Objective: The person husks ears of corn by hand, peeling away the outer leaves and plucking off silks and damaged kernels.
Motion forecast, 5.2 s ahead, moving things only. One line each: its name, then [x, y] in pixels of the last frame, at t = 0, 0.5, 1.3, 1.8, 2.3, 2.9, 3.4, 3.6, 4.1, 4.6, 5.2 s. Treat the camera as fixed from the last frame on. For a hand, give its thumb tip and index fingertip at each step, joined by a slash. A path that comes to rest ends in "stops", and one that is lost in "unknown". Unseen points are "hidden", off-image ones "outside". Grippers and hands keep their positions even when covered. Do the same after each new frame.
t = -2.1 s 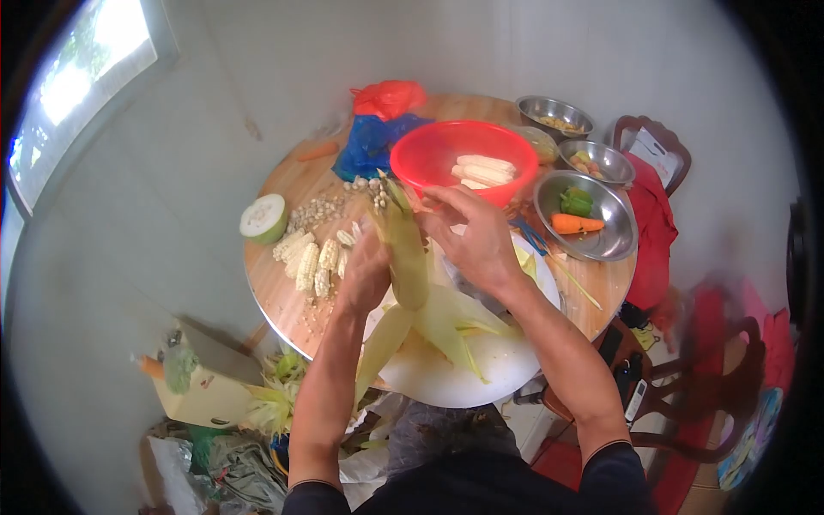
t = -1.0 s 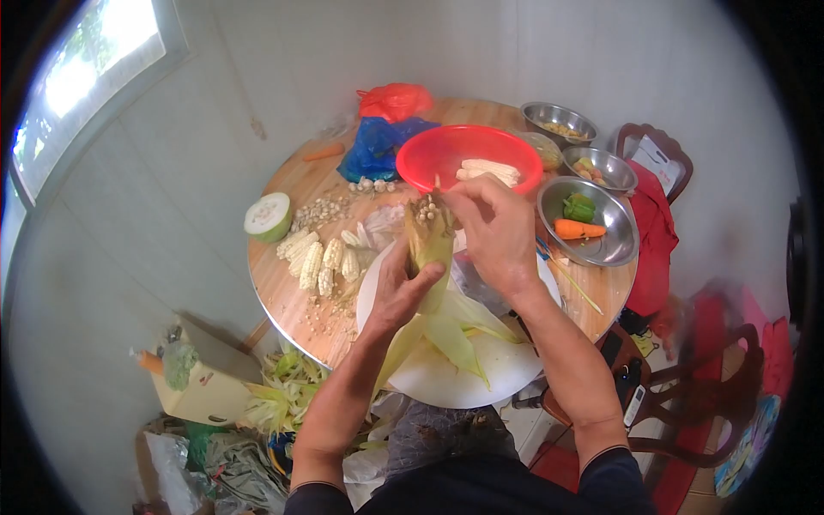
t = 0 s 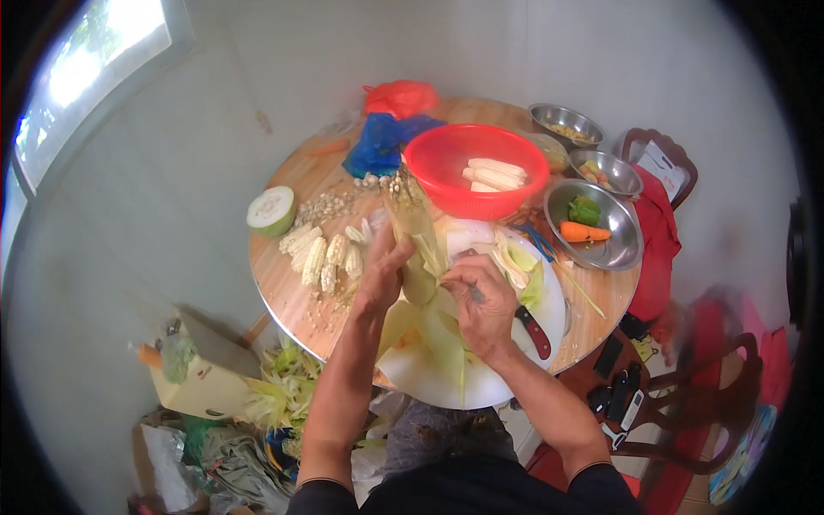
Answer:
ear of corn: [412, 239] [410, 237] [389, 247] [417, 246] [431, 250] [445, 252] [424, 250] [399, 250] [390, 242] [424, 240] [380, 241]
bunch of corn husks: hidden hidden hidden hidden hidden hidden hidden hidden hidden [429, 342] [413, 332]
left hand: [411, 238]/[422, 213] [398, 213]/[422, 213] [355, 209]/[384, 205] [408, 233]/[422, 221] [439, 259]/[435, 223] [456, 266]/[449, 229] [416, 244]/[429, 220] [394, 245]/[405, 232] [357, 225]/[385, 212] [419, 238]/[429, 212] [391, 257]/[394, 236]
right hand: [456, 270]/[454, 271] [458, 255]/[452, 264] [451, 373]/[449, 373] [437, 276]/[443, 256] [449, 204]/[452, 187] [463, 191]/[460, 187] [491, 223]/[480, 227] [469, 292]/[465, 298] [479, 342]/[479, 339] [420, 311]/[444, 272] [416, 314]/[440, 279]

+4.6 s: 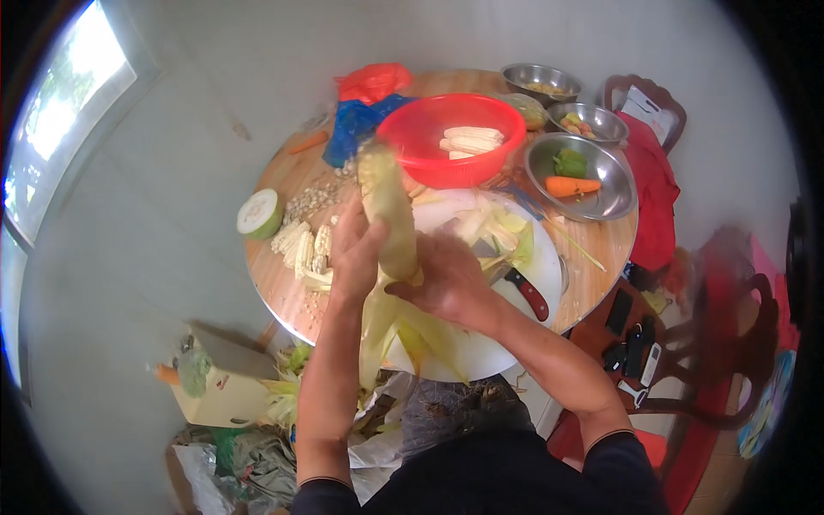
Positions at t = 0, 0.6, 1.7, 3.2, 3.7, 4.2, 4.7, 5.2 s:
ear of corn: [388, 214] [348, 223] [377, 227] [366, 243] [354, 245] [352, 244] [346, 242] [344, 238]
bunch of corn husks: [412, 315] [397, 308] [422, 312] [419, 318] [423, 332] [415, 309] [407, 322] [408, 322]
left hand: [375, 213]/[386, 185] [357, 237]/[363, 216] [358, 239]/[388, 217] [357, 243]/[374, 232] [352, 262]/[366, 229] [346, 261]/[352, 225] stops
right hand: [398, 286]/[417, 243] [396, 289]/[416, 251] [396, 242]/[401, 237] [409, 339]/[416, 332] [395, 268]/[396, 258] [419, 250]/[422, 255] [376, 264]/[389, 233] [382, 235]/[383, 228]

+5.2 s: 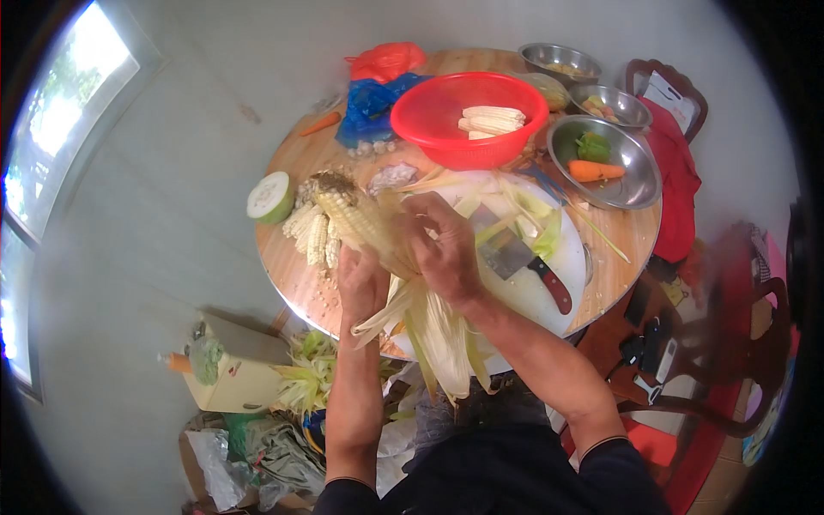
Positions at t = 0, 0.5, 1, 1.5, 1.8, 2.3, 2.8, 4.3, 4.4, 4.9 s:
ear of corn: [358, 224] [350, 241] [304, 242] [339, 247] [339, 254] [347, 243] [356, 242] [186, 304] [164, 321] [253, 329]
bunch of corn husks: [427, 315] [408, 299] [369, 275] [401, 295] [424, 289] [433, 297] [439, 307] [319, 326] [294, 344] [279, 382]
left hand: [363, 244]/[369, 213] [341, 242]/[360, 216] [294, 231]/[306, 229] [364, 248]/[349, 225] [365, 255]/[335, 236] [328, 230]/[332, 211] [378, 228]/[385, 227] [189, 287]/[202, 291] [167, 304]/[177, 307] [258, 318]/[265, 319]
right hand: [399, 221]/[401, 214] [440, 249]/[436, 264] [470, 306]/[463, 311] [397, 278]/[408, 226] [407, 282]/[413, 229] [411, 283]/[421, 259] [407, 283]/[428, 264] [372, 331]/[367, 310] [333, 360]/[326, 333] [351, 361]/[347, 328]

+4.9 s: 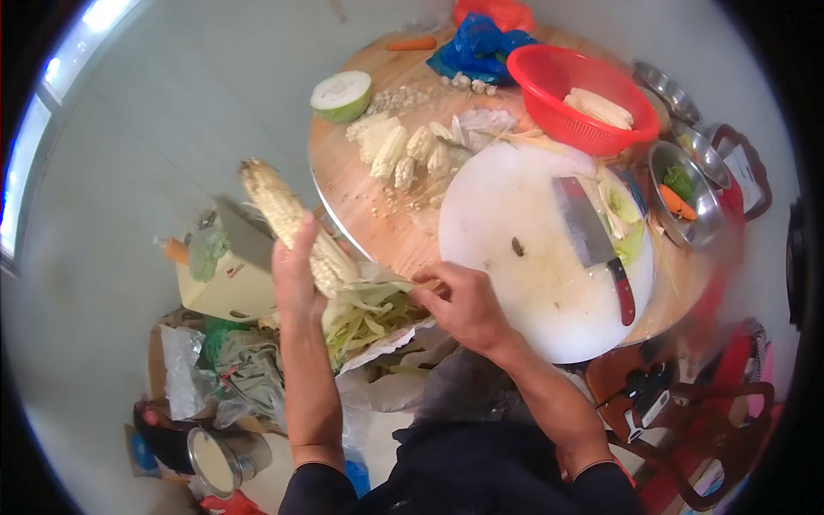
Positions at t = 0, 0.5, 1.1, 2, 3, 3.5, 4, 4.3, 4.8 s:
ear of corn: [296, 229] [376, 212] [425, 258] [538, 257] [551, 272] [535, 262] [532, 270] [487, 245] [495, 240]
pale inner husk leaf: hidden hidden hidden hidden [562, 269] [566, 278] [566, 293] [552, 327] [539, 317]
left hand: [310, 216]/[315, 221] [368, 193]/[390, 193] [410, 269]/[420, 239] [544, 274]/[532, 246] [564, 294]/[553, 258] [549, 277]/[555, 260] [528, 259]/[547, 256] [474, 228]/[496, 222] [488, 221]/[498, 211]
right hand: [409, 303]/[414, 262] [451, 319]/[462, 319] [462, 284]/[460, 264] [562, 274]/[562, 271] [572, 251]/[568, 238] [600, 251]/[590, 249] [611, 258]/[602, 257] [601, 323]/[589, 324] [525, 316]/[546, 311]

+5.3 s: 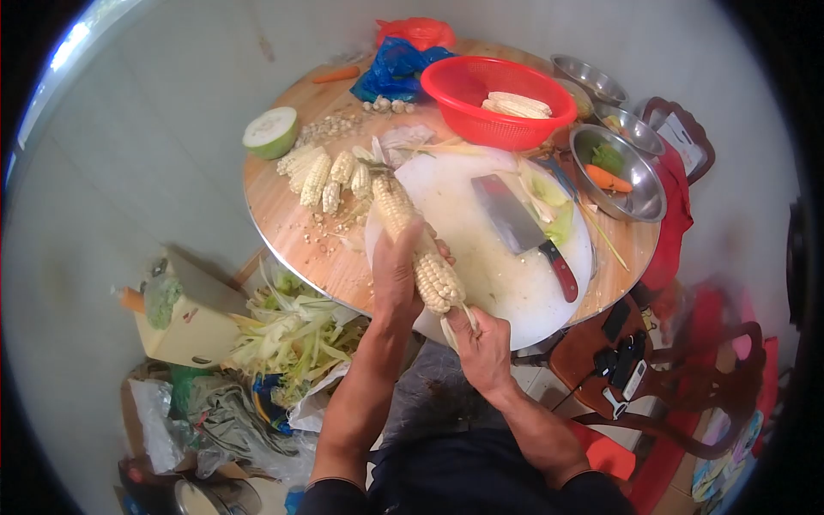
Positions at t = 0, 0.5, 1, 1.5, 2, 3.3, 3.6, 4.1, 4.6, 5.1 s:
ear of corn: [415, 242] [336, 209] [329, 220] [478, 240] [498, 244] [545, 203] [534, 200] [464, 247] [494, 268] [483, 270]
pale inner husk leaf: [456, 327] [460, 354] hidden hidden hidden hidden hidden hidden hidden hidden
left hand: [418, 219]/[420, 220] [341, 190]/[347, 189] [301, 195]/[335, 192] [456, 233]/[460, 242] [475, 225]/[475, 218] [347, 335]/[347, 335] [271, 343]/[272, 341] [418, 298]/[412, 265] [486, 268]/[498, 245] [468, 256]/[493, 252]
right hand: [446, 311]/[452, 323] [444, 357]/[443, 353] [347, 350]/[344, 313] [466, 298]/[489, 254] [489, 290]/[496, 261] [531, 224]/[508, 217] [557, 216]/[522, 207] [467, 292]/[474, 260] [510, 234]/[533, 226] [537, 245]/[542, 256]

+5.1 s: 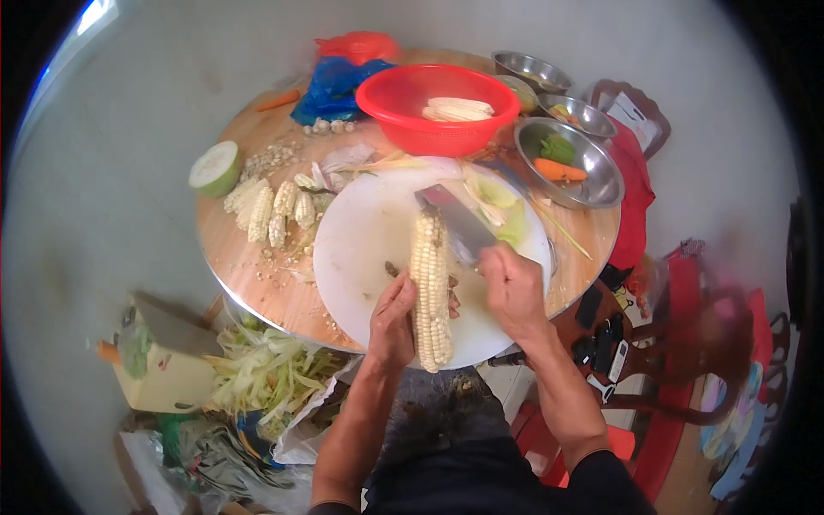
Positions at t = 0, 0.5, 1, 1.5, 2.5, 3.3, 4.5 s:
ear of corn: [430, 290] [439, 298] [435, 296] [436, 297] [443, 302] [441, 304] [434, 306]
left hand: [412, 279]/[439, 269] [418, 284]/[443, 270] [416, 282]/[431, 266] [421, 284]/[437, 267] [430, 287]/[445, 273] [429, 286]/[444, 276] [418, 288]/[438, 278]
right hand: [484, 255]/[491, 266] [473, 260]/[481, 268] [443, 282]/[462, 285] [457, 261]/[473, 256] [477, 263]/[485, 255] [485, 258]/[489, 248] [493, 252]/[482, 236]

